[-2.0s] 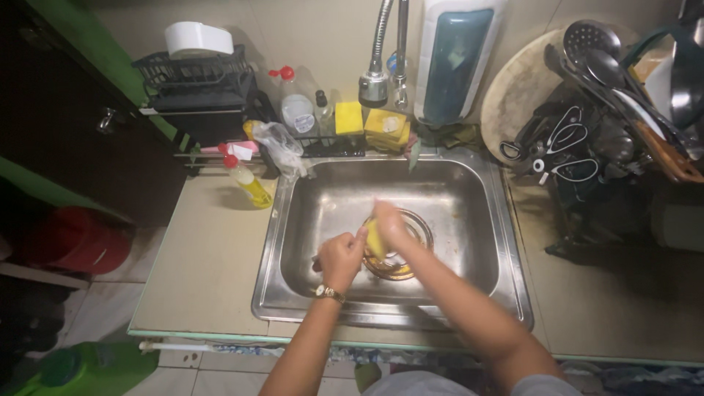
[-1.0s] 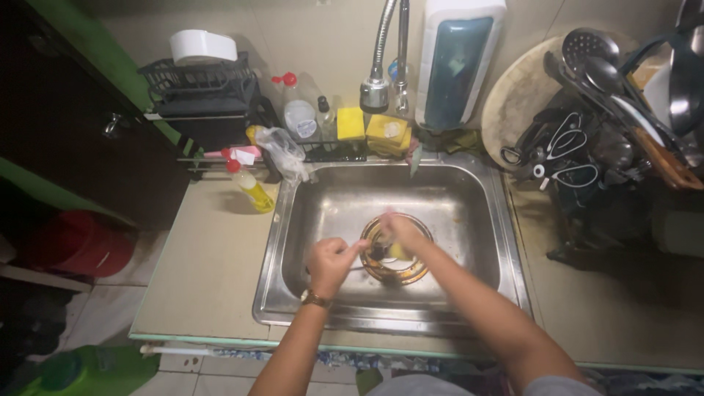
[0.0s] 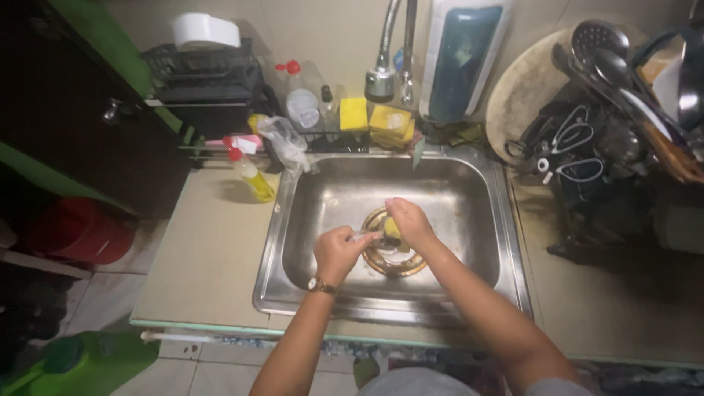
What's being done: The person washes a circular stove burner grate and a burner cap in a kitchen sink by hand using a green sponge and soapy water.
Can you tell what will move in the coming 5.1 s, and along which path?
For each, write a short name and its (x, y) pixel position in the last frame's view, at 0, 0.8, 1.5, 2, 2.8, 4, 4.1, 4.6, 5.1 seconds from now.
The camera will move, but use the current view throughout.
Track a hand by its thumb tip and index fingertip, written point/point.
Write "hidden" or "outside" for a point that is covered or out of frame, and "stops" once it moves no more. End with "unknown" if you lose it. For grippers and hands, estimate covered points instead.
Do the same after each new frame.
worn yellow sponge with dark green pad: (393, 229) (429, 207) (380, 210) (401, 210) (426, 220) (411, 175) (405, 192) (413, 230) (419, 243)
round wire burner grate: (383, 242) (385, 236) (370, 229) (386, 232) (348, 248) (349, 243) stops
small white soap piece: (394, 120) (394, 120) (394, 120) (394, 120) (394, 120) (387, 168) (382, 194) (402, 216) (416, 228)
left hand: (379, 237)/(348, 249) (349, 238)/(334, 255) (354, 235)/(353, 238) (364, 245)/(361, 250) (334, 277)/(333, 277) (372, 202)/(368, 187) (385, 204)/(382, 186) (404, 219)/(402, 213) (411, 234)/(412, 231)
right hand: (393, 207)/(389, 216) (439, 181)/(424, 197) (394, 219)/(386, 199) (411, 206)/(405, 209) (437, 191)/(430, 205) (397, 173)/(400, 172) (392, 193)/(393, 192) (421, 212)/(414, 213) (428, 223)/(413, 220)

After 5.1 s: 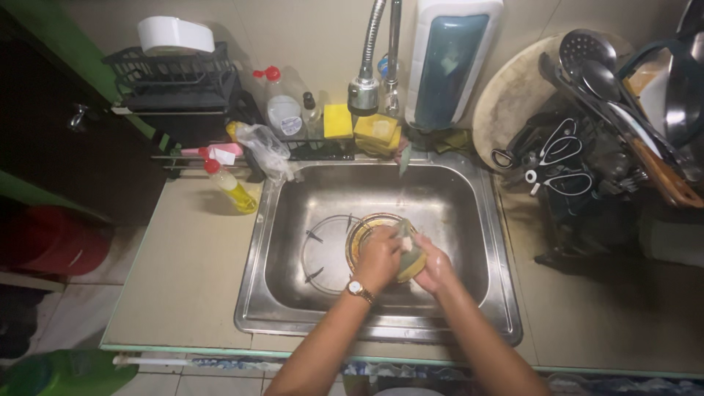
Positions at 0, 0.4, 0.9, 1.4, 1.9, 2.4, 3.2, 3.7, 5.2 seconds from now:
worn yellow sponge with dark green pad: (410, 253) (407, 252) (410, 243) (422, 244) (421, 232) (433, 238) (419, 231) (403, 155) (353, 235)
ring-shaped metal burner cap: (383, 249) (383, 249) (383, 249) (383, 249) (383, 249) (383, 249) (399, 226) (377, 226) (376, 242)
small white soap piece: (406, 243) (401, 244) (389, 241) (367, 182) (372, 153) (377, 122) stops
left hand: (401, 247)/(403, 243) (406, 246)/(400, 238) (383, 237)/(386, 235) (365, 176)/(365, 178) (368, 117)/(364, 108) (382, 261)/(379, 254) (361, 267)/(354, 259) (349, 222)/(350, 212) (344, 226)/(348, 222)
right hand: (419, 233)/(404, 230) (414, 240)/(403, 235) (414, 242)/(416, 231) (449, 232)/(417, 227) (440, 228)/(429, 217) (438, 226)/(436, 224) (426, 231)/(422, 223) (403, 162)/(409, 147) (355, 242)/(354, 228)

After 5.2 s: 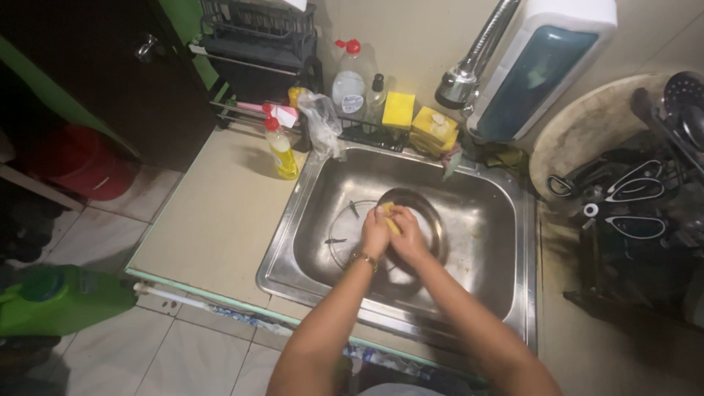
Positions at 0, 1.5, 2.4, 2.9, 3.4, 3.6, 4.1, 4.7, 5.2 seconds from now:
worn yellow sponge with dark green pad: (389, 218) (414, 212) (427, 211) (433, 210) (449, 224) (403, 208) (409, 213) (412, 209) (426, 217)
ring-shaped metal burner cap: (408, 231) (405, 256) (421, 245) (409, 247) (404, 236) (407, 240) (404, 256) stops
left hand: (379, 207)/(383, 205) (391, 233)/(395, 220) (400, 235)/(406, 226) (395, 238)/(403, 232) (378, 222)/(384, 225) (366, 218)/(378, 226) (381, 229)/(390, 230) stops
right hand: (389, 225)/(391, 212) (417, 211)/(415, 207) (403, 210)/(411, 212) (450, 198)/(441, 202) (461, 202)/(457, 207) (406, 219)/(415, 208) (415, 217)/(412, 211) (413, 211)/(412, 209) (428, 221)/(429, 221)

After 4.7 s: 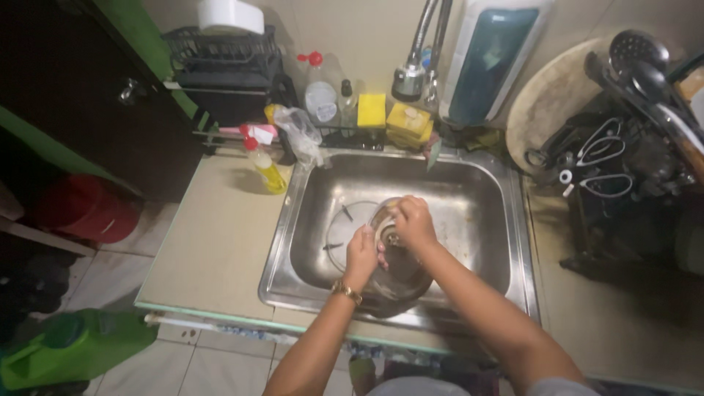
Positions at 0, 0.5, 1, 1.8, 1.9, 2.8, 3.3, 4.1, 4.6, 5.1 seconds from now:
worn yellow sponge with dark green pad: (395, 210) (412, 215) (382, 233) (402, 214) (413, 221) (403, 266) (437, 246) hidden hidden hidden
ring-shaped metal burner cap: (397, 254) (398, 255) (409, 238) (402, 253) (398, 251) (394, 231) (373, 234) (363, 242) (375, 252) (374, 246)
bright yellow sponge with green pad: (371, 110) (371, 110) (371, 110) (371, 110) (371, 110) (371, 110) (371, 110) (363, 112) (304, 188) (278, 227)
left hand: (369, 230)/(380, 233) (369, 234)/(380, 234) (365, 225)/(379, 228) (378, 230)/(383, 229) (372, 230)/(376, 227) (371, 215)/(377, 220) (343, 221)/(353, 226) (324, 238)/(339, 239) (338, 243)/(352, 244) (334, 247)/(347, 247)
right hand: (396, 212)/(395, 211) (415, 219)/(417, 219) (387, 241)/(388, 232) (406, 221)/(405, 214) (415, 221)/(416, 220) (413, 262)/(410, 261) (432, 248)/(442, 253) (373, 123)/(381, 125) (322, 202)/(322, 196) (345, 150)/(351, 141)

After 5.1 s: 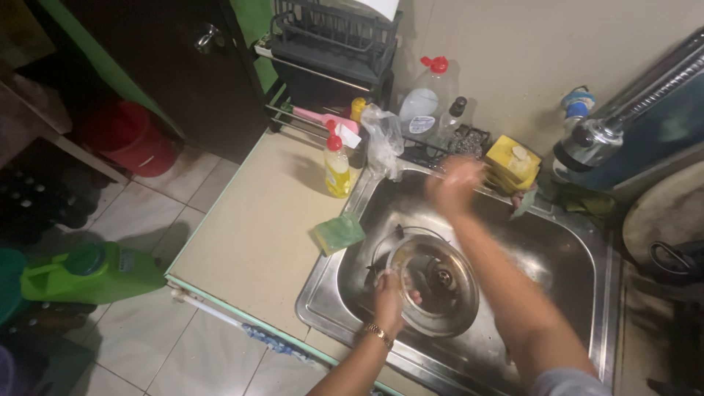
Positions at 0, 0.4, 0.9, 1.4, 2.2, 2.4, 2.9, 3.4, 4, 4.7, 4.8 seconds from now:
ring-shaped metal burner cap: (433, 285) (416, 275) (416, 274) (453, 295) (458, 309) stops
steel wool scrubber: (469, 142) (466, 137) (495, 130) (449, 288) (476, 282) (479, 287) (466, 300) (474, 291) (469, 289) (489, 287) (485, 288)
left hand: (389, 271)/(402, 274) (385, 272)/(391, 267) (388, 264)/(392, 262) (429, 268)/(428, 260) (464, 279)/(462, 277) (465, 280)/(463, 277) (453, 261)/(449, 276) (455, 264)/(449, 283) (457, 262)/(454, 278) (452, 292)/(447, 286) (457, 283)/(456, 274)
right hand: (438, 171)/(448, 163) (463, 145)/(481, 139) (510, 134)/(515, 135) (436, 292)/(443, 278) (482, 290)/(479, 283) (481, 288)/(483, 284) (457, 305)/(459, 285) (471, 287)/(466, 284) (463, 292)/(455, 288) (476, 286)/(480, 279) (469, 291)/(478, 282)

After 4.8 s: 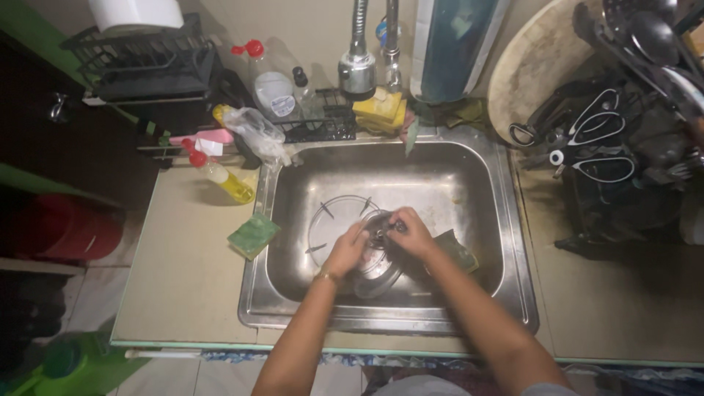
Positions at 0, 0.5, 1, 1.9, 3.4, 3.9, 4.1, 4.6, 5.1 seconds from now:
steel wool scrubber: (396, 228) (382, 228) (375, 229) (378, 232) hidden (391, 233) (388, 228) (387, 228) (402, 240)
right hand: (392, 235)/(396, 224) (382, 231)/(383, 227) (379, 234)/(378, 230) (386, 218)/(386, 217) (369, 233)/(371, 231) (395, 229)/(395, 226) (393, 224)/(394, 222) (393, 223)/(395, 222) (406, 235)/(409, 236)

